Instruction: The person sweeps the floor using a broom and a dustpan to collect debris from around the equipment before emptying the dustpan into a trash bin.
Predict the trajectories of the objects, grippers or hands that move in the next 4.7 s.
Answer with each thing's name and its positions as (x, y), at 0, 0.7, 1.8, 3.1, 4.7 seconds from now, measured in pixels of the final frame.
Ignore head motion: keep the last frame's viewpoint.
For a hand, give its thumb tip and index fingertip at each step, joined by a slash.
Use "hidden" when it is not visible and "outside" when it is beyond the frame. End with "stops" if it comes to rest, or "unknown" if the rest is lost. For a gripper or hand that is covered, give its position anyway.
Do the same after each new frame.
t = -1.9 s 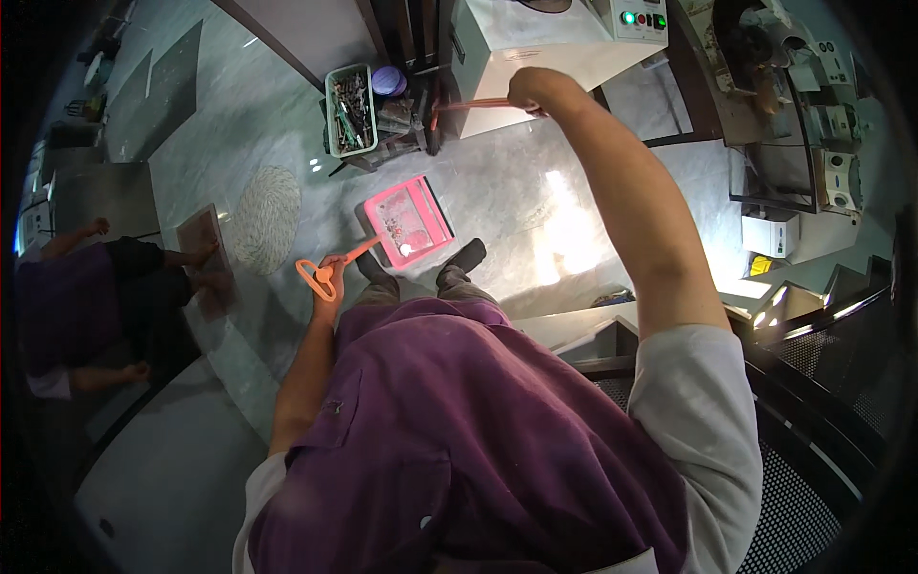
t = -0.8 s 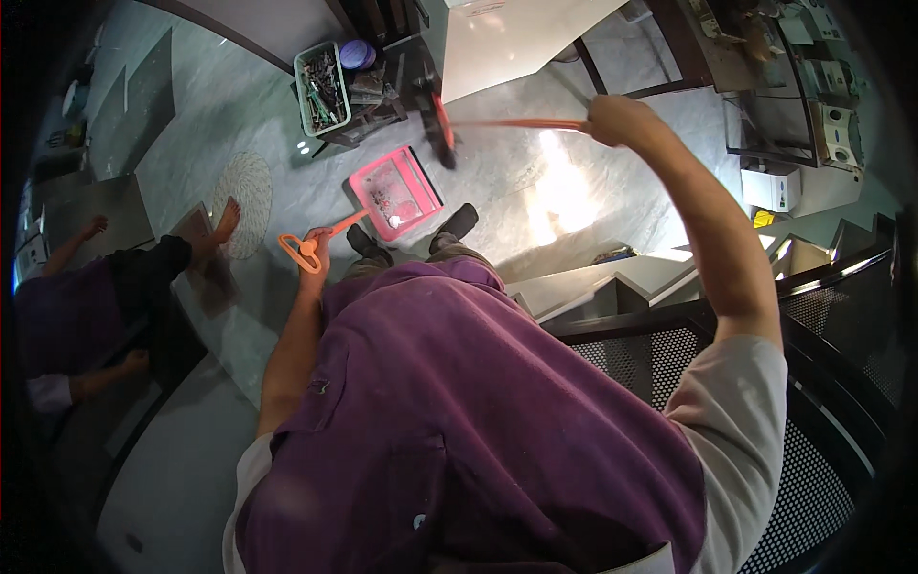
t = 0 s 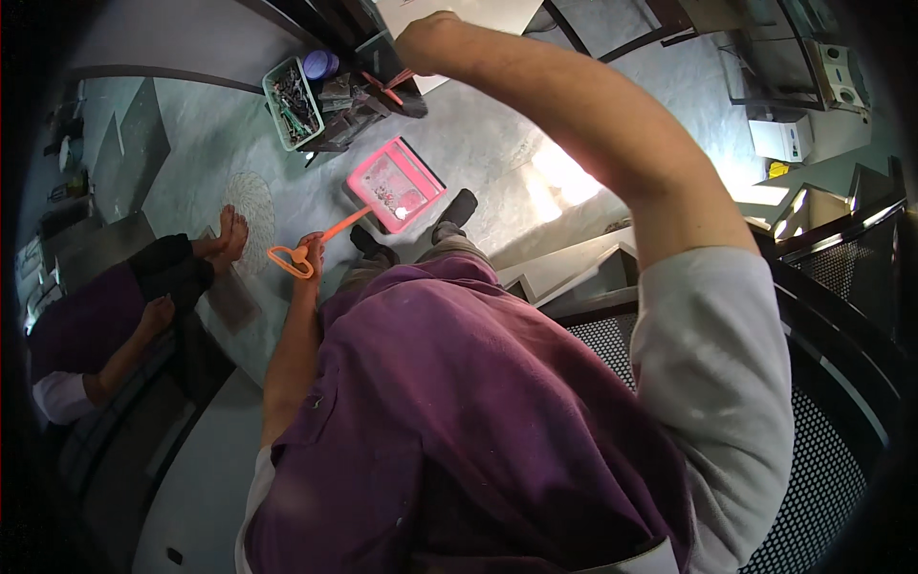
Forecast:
pink dustpan with long orange handle: (393, 185) (401, 184) (411, 173) (390, 173) (338, 213)
orange broom with black bristles: (400, 79) (607, 100) (609, 125) (541, 116) (392, 233)
left hand: (317, 235)/(321, 232) (317, 221)/(322, 218) (338, 194)/(341, 195) (326, 185)/(328, 185) (281, 230)/(286, 230)
right hand: (416, 73)/(416, 63) (711, 100)/(718, 94) (722, 126)/(734, 119) (601, 125)/(605, 125) (499, 239)/(528, 220)

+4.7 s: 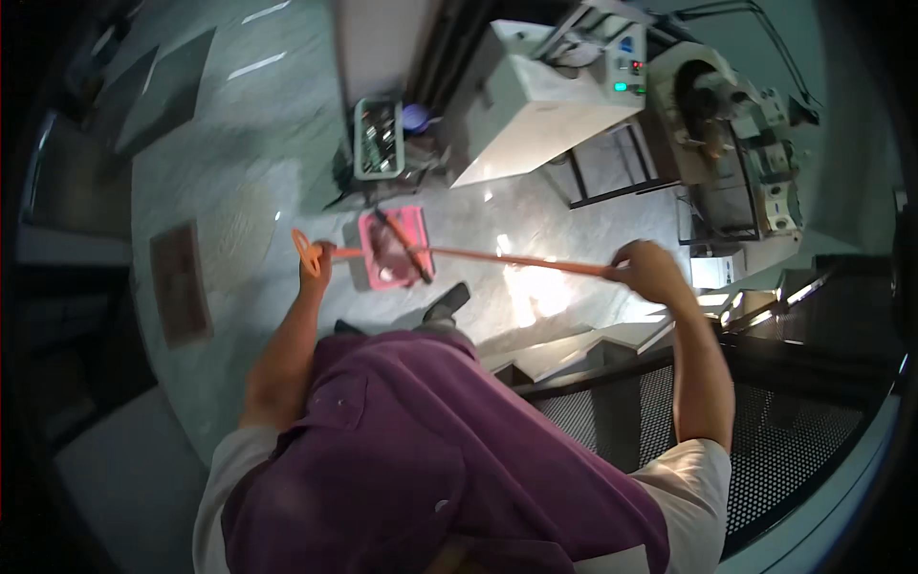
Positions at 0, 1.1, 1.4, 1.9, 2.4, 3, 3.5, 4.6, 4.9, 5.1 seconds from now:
pink dustpan with long orange handle: (393, 248) (158, 187) (126, 135) (121, 62) hidden hidden hidden hidden hidden hidden
orange broom with black bristles: (514, 260) (222, 77) (179, 34) outside outside outside hidden hidden hidden hidden
left hand: (329, 241)/(332, 244) (89, 247)/(98, 249) (69, 170)/(74, 173) unknown
right hand: (608, 271)/(619, 265) (258, 13)/(257, 27) outside unknown

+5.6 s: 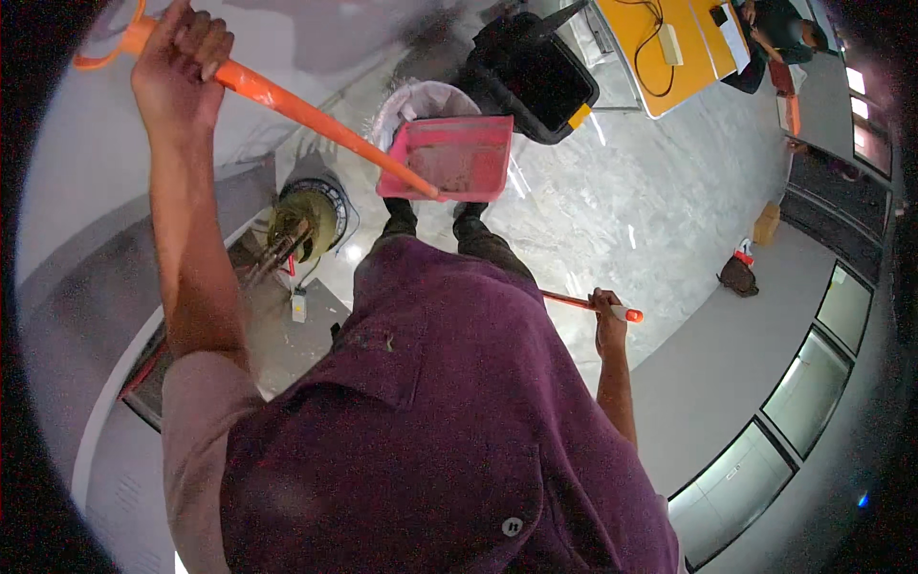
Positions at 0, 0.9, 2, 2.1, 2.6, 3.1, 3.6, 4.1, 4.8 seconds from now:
pink dustpan with long orange handle: (448, 158) (473, 166) (482, 177) (482, 185) (482, 178) (480, 176) (510, 188) (508, 151) (478, 136)
orange broom with black bristles: (567, 300) (563, 310) (557, 313) (556, 317) (556, 312) (555, 314) (557, 313) (555, 316) (561, 306)
left hand: (170, 14)/outside (304, 52)/(300, 78) (335, 35)/(331, 57) (339, 39)/(333, 60) (342, 21)/(336, 47) (326, 32)/(319, 55) (293, 46)/(281, 85) (216, 192)/(232, 219) (215, 254)/(227, 270)
right hand: (598, 290)/(594, 296) (591, 305)/(587, 310) (580, 306)/(576, 313) (578, 309)/(574, 315) (582, 304)/(574, 308) (579, 301)/(574, 308) (579, 305)/(575, 313) (577, 310)/(573, 317) (583, 295)/(580, 303)

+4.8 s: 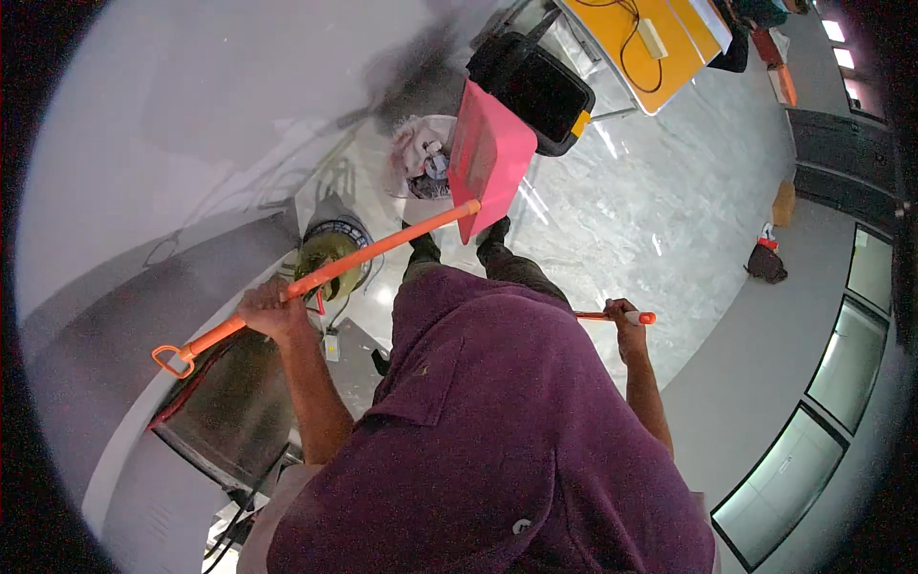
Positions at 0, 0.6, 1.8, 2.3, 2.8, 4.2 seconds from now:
pink dustpan with long orange handle: (485, 158) (478, 172) (478, 238) (439, 310) (436, 363) (364, 463)
orange broom with black bristles: (590, 316) (588, 316) (595, 334) (655, 335) (588, 315) (463, 343)
left hand: (244, 288)/(256, 303) (235, 280)/(255, 300) (256, 262)/(264, 284) (253, 491)/(264, 476) outside (283, 524)/(292, 519)
right hand: (609, 301)/(608, 310) (609, 301)/(607, 309) (637, 325)/(633, 329) (715, 355)/(708, 346) (567, 368)/(585, 326) (509, 397)/(510, 390)

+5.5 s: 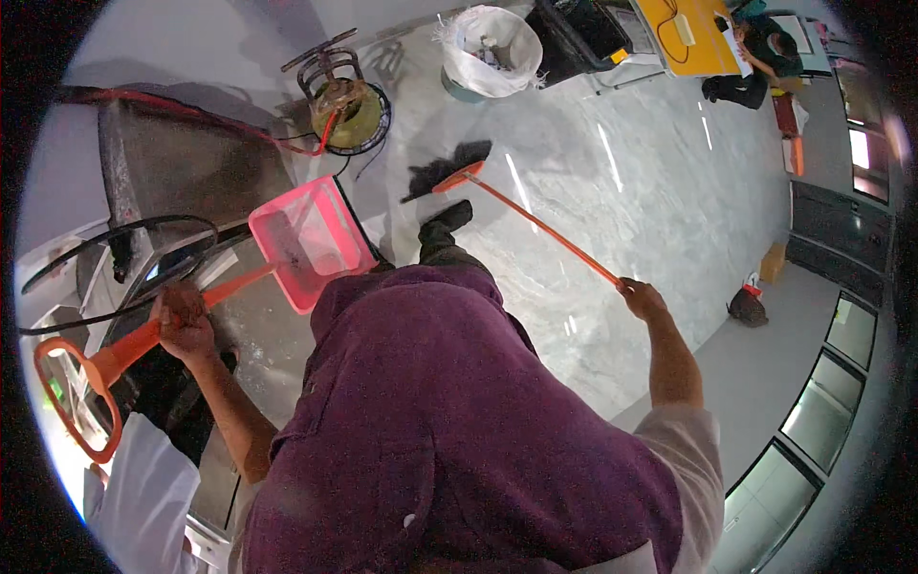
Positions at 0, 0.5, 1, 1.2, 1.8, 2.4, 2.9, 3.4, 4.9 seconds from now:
pink dustpan with long orange handle: (310, 243) (419, 185) (433, 141) (450, 142) (451, 140) (450, 142) (450, 143) (436, 170) (418, 160)
orange broom with black bristles: (542, 227) (606, 209) (544, 191) (531, 200) (563, 201) (547, 213) (527, 220) (504, 143) (567, 194)
left hand: (161, 300)/(177, 311) (397, 146)/(393, 149) (418, 146)/(418, 138) (435, 136)/(425, 130) (426, 127)/(418, 131) (420, 130)/(414, 128) (414, 142)/(411, 146) (388, 182)/(388, 188) (381, 172)/(378, 176)
right hand: (619, 283)/(622, 278) (624, 265)/(628, 284) (563, 248)/(572, 262) (554, 265)/(565, 280) (589, 270)/(594, 282) (607, 298)/(608, 297) (584, 291)/(580, 300) (550, 207)/(555, 203) (609, 265)/(610, 269)

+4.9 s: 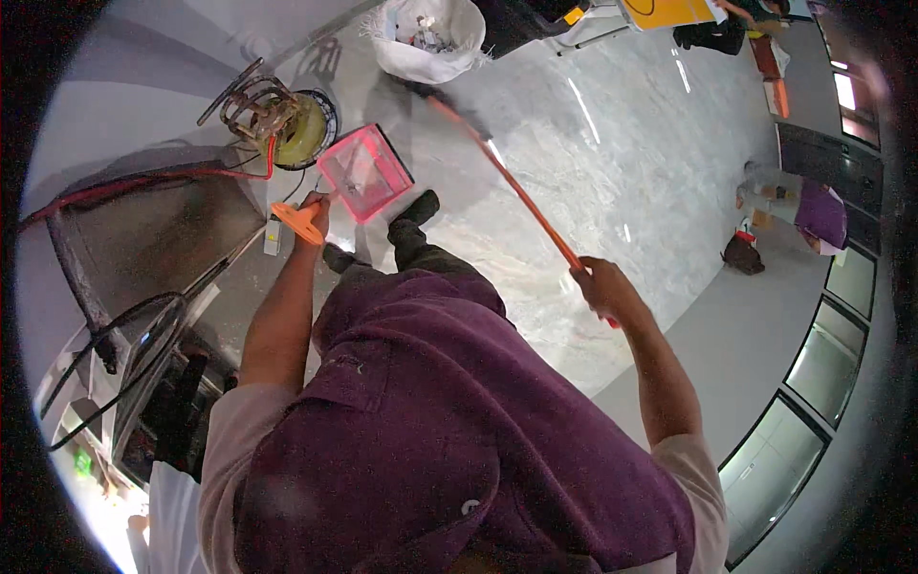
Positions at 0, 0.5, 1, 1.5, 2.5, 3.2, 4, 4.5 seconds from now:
pink dustpan with long orange handle: (364, 172) (381, 174) (380, 178) (384, 181) (383, 184) (413, 132) (356, 94) (377, 96)
orange broom with black bristles: (521, 194) (473, 256) (454, 244) (513, 232) (515, 275) (606, 255) (371, 43) outside
left hand: (328, 194)/(327, 198) (310, 201)/(310, 192) (328, 190)/(327, 189) (323, 186)/(320, 191) (321, 181)/(317, 179) (343, 88)/(335, 89) (325, 77)/(314, 70) (313, 330)/(316, 328)
right hand: (574, 269)/(578, 269) (520, 303)/(519, 297) (487, 280)/(481, 278) (556, 301)/(544, 303) (582, 346)/(566, 337) (646, 281)/(623, 279) (390, 39)/(392, 36) outside

